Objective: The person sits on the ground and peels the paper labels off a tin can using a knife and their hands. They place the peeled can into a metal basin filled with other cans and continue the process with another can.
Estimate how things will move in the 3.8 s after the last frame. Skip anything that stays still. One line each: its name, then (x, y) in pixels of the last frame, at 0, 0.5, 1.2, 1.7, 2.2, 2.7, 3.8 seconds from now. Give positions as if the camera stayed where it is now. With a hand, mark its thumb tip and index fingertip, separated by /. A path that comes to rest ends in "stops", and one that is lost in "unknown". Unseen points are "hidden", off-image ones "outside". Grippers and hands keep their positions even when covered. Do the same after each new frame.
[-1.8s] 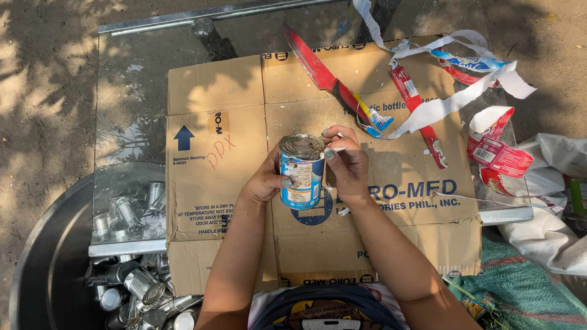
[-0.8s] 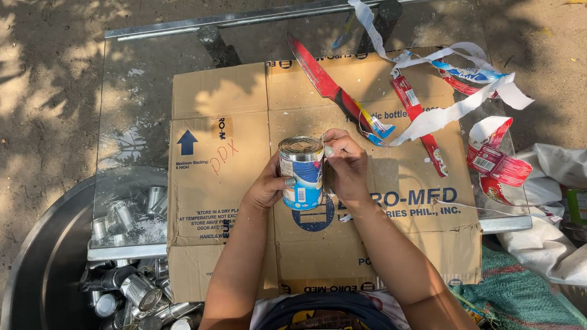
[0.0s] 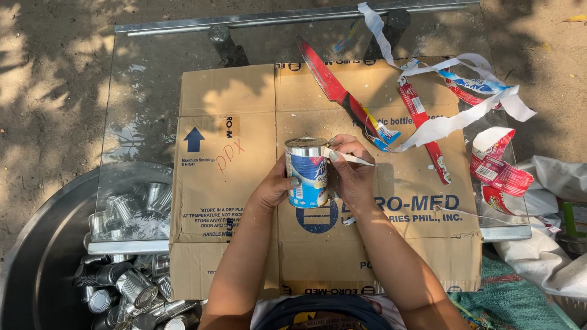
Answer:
tin can with blue label: (307, 172) (307, 167) (303, 167) (303, 162) (302, 160) (302, 159) (296, 160)
narrow white label strip: (351, 159) (350, 136) (340, 149) (341, 137) (347, 135) (349, 134) (342, 133)
left hand: (302, 185)/(305, 149) (313, 173)/(306, 146) (303, 173)/(303, 143) (302, 168)/(302, 140) (297, 164)/(300, 139) (293, 164)/(298, 137) (291, 166)/(293, 138)
right hand: (331, 151)/(336, 159) (317, 137)/(323, 141) (316, 143)/(321, 146) (313, 136)/(318, 140) (319, 137)/(325, 136) (321, 135)/(327, 140) (312, 138)/(313, 141)

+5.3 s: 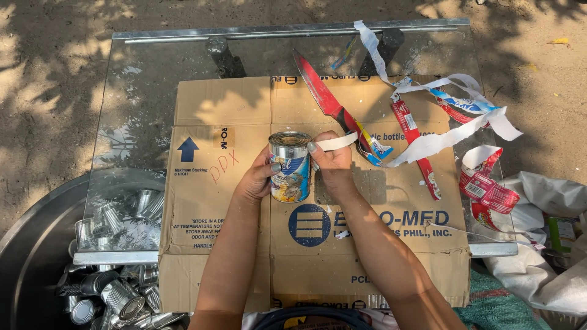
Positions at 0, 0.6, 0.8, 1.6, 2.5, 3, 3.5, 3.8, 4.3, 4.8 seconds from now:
left hand: (281, 169)/(286, 141) (275, 166)/(280, 138) (276, 168)/(279, 140) (269, 162)/(282, 137) (269, 160)/(282, 136) (283, 164)/(288, 134) (279, 163)/(286, 136) (271, 158)/(281, 137) (279, 164)/(281, 141) (281, 168)/(281, 137)
right hand: (312, 142)/(314, 145) (308, 146)/(313, 150) (306, 146)/(310, 149) (303, 146)/(305, 147) (302, 151)/(308, 151) (309, 149)/(318, 152) (308, 150)/(315, 153) (311, 149)/(315, 149) (304, 149)/(310, 145) (307, 153)/(310, 147)

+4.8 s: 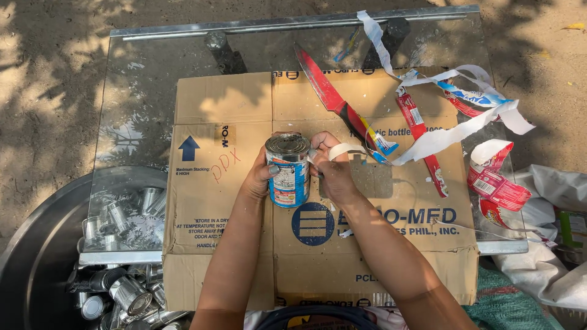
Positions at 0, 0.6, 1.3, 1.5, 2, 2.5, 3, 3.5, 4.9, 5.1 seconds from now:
tin can with blue label: (288, 171) (281, 170) (282, 170) (283, 170) (283, 171) (284, 169) (285, 169) (286, 169) (299, 171) (303, 169)
narrow white label strip: (340, 149) (338, 162) (332, 174) (331, 174) (340, 169) (331, 175) (331, 174) (332, 171) (380, 203) (370, 198)
left hand: (283, 167)/(283, 135) (269, 163)/(281, 137) (265, 160)/(279, 137) (267, 160)/(279, 134) (266, 162)/(278, 138) (266, 160)/(279, 137) (270, 159)/(280, 136) (271, 163)/(281, 137) (288, 157)/(305, 144) (293, 149)/(306, 141)
right hand: (310, 151)/(313, 145) (323, 154)/(317, 145) (297, 157)/(301, 145) (300, 155)/(302, 146) (302, 156)/(307, 150) (301, 155)/(306, 142) (300, 154)/(303, 146) (303, 158)/(308, 148) (448, 105)/(478, 88) (343, 118)/(357, 95)

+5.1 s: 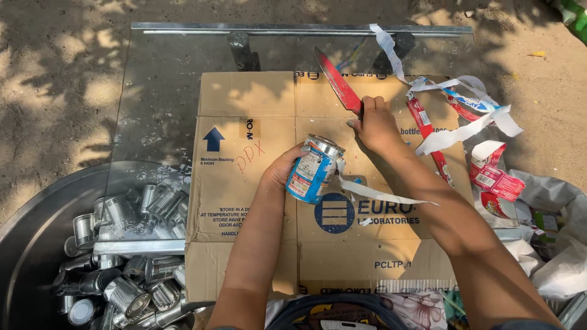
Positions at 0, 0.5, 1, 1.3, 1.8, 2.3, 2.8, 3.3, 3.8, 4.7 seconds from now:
tin can with blue label: (314, 170) (301, 165) (303, 166) stops
red kitchen knife: (353, 103) (372, 91) (344, 132) (331, 133) (332, 133) (334, 132) (335, 133) (334, 133) (337, 138) (338, 137)
narrow white label strip: (376, 194) (361, 194) (340, 198) (340, 197) (343, 200) (343, 202) stops
left hand: (306, 151)/(316, 144) (298, 140)/(314, 145) (296, 137)/(311, 141) (298, 138)/(316, 143) (300, 138)/(316, 143) stops
right hand: (351, 124)/(364, 104) (369, 106)/(373, 85) (348, 142)/(347, 122) (325, 162)/(330, 126) (318, 169)/(326, 129) (321, 164)/(328, 130) stops

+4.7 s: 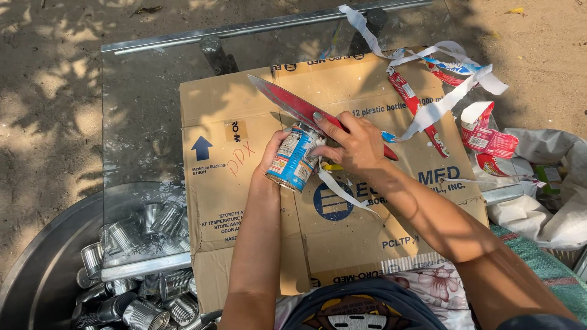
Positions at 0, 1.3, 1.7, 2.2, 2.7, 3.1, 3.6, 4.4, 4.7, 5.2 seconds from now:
tin can with blue label: (295, 157) (299, 142) (298, 146) (299, 147) (298, 149) (297, 151) (299, 143) (303, 138) (292, 147) (296, 147)
red kitchen knife: (323, 119) (353, 125) stops
narrow white label strip: (338, 187) hidden (365, 167) stops
left hand: (289, 128)/(302, 133) (298, 147)/(288, 117) (293, 151)/(284, 124) (293, 154)/(285, 125) (288, 152)/(286, 125) (282, 152)/(283, 129) (280, 131)/(290, 113) (283, 124)/(292, 108) (281, 143)/(279, 125) (286, 145)/(285, 126)
right hand: (313, 151)/(315, 116) (314, 119)/(317, 119) (321, 117)/(319, 120) (327, 113)/(322, 118) (327, 112)/(324, 116) (325, 114)/(322, 122) (324, 114)/(321, 117) (321, 118)/(319, 121) (325, 117)/(322, 120) (318, 121)/(317, 121)

